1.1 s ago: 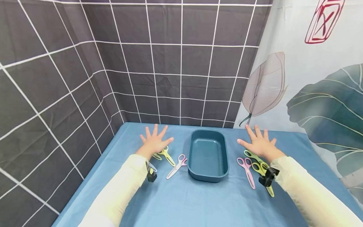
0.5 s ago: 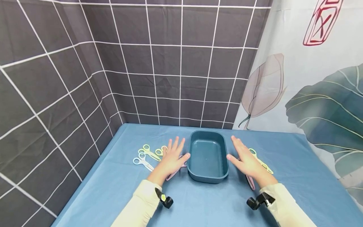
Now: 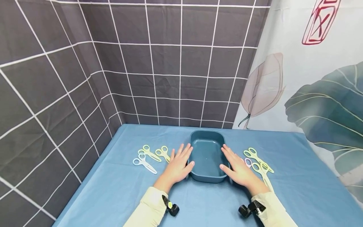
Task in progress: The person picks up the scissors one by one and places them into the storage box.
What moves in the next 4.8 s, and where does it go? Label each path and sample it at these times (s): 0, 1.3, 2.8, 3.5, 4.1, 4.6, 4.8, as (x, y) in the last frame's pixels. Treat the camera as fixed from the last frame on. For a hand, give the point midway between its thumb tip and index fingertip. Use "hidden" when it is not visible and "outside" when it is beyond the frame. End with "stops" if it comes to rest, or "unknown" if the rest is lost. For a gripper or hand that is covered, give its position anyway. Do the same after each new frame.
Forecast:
yellow craft scissors: (264, 175) (265, 176) (244, 151) (214, 143) (203, 145) (202, 148) (200, 149)
right hand: (224, 158) (269, 179) (247, 154) (217, 145) (206, 148) (204, 151) (204, 152)

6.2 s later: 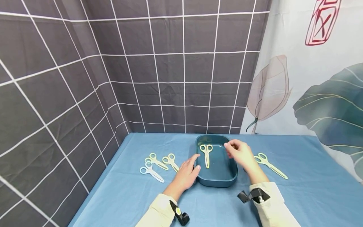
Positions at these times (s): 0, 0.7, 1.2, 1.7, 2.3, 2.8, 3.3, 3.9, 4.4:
light green craft scissors: (269, 165) (269, 165) (269, 165) (267, 163) (267, 164) (262, 158) (252, 153) (245, 150) (234, 150)
right hand: (228, 146) (260, 144) (269, 159) (274, 166) (273, 169) (265, 161) (256, 155) (246, 152) (237, 151)

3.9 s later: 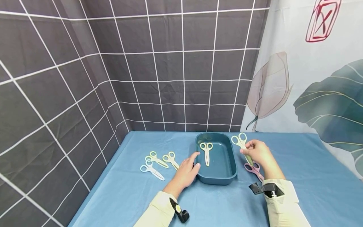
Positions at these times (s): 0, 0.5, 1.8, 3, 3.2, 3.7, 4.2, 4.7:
light green craft scissors: (244, 148) (233, 148) (217, 150) (218, 147) (218, 147) (220, 153) stops
right hand: (246, 150) (237, 149) (224, 148) (221, 154) (221, 155) (222, 149) (248, 149) (255, 168)

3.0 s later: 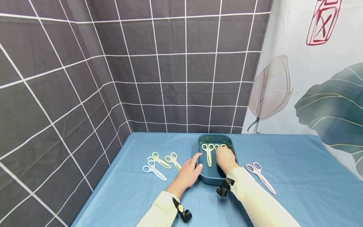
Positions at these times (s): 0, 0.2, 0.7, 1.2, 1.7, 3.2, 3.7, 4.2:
pink craft scissors: (260, 176) (260, 176) (260, 176) (260, 176) (260, 176) (257, 172) (257, 169) (257, 168)
right hand: (222, 155) (223, 156) (224, 150) (250, 149) (257, 168) (258, 169) (257, 165) (258, 168)

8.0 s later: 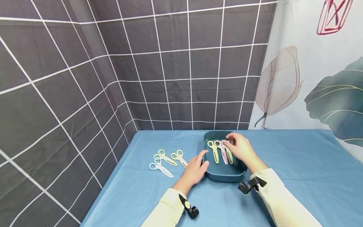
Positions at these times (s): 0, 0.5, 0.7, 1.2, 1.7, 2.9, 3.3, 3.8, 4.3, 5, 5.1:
pink craft scissors: hidden hidden hidden hidden (194, 172) (193, 163) (188, 167) (194, 157) (208, 149) (218, 154) (219, 155)
left hand: (210, 156) (210, 157) (210, 157) (209, 156) (199, 150) (192, 172) (189, 171) (194, 162) (208, 155) (219, 160) (219, 159)
right hand: (228, 140) (240, 146) (241, 148) stops

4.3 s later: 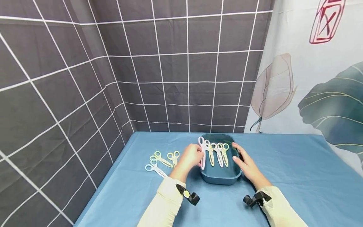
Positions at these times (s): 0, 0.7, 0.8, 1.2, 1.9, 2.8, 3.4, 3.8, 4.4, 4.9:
pink craft scissors: (204, 151) (213, 156) (214, 157) hidden hidden (212, 162) stops
yellow craft scissors: (175, 160) (175, 160) (175, 160) (175, 160) (175, 160) (175, 160) (175, 160) (180, 159) (181, 158) (180, 155)
left hand: (204, 157) (215, 162) (214, 161) (215, 162) (215, 162) (183, 145) (177, 159) stops

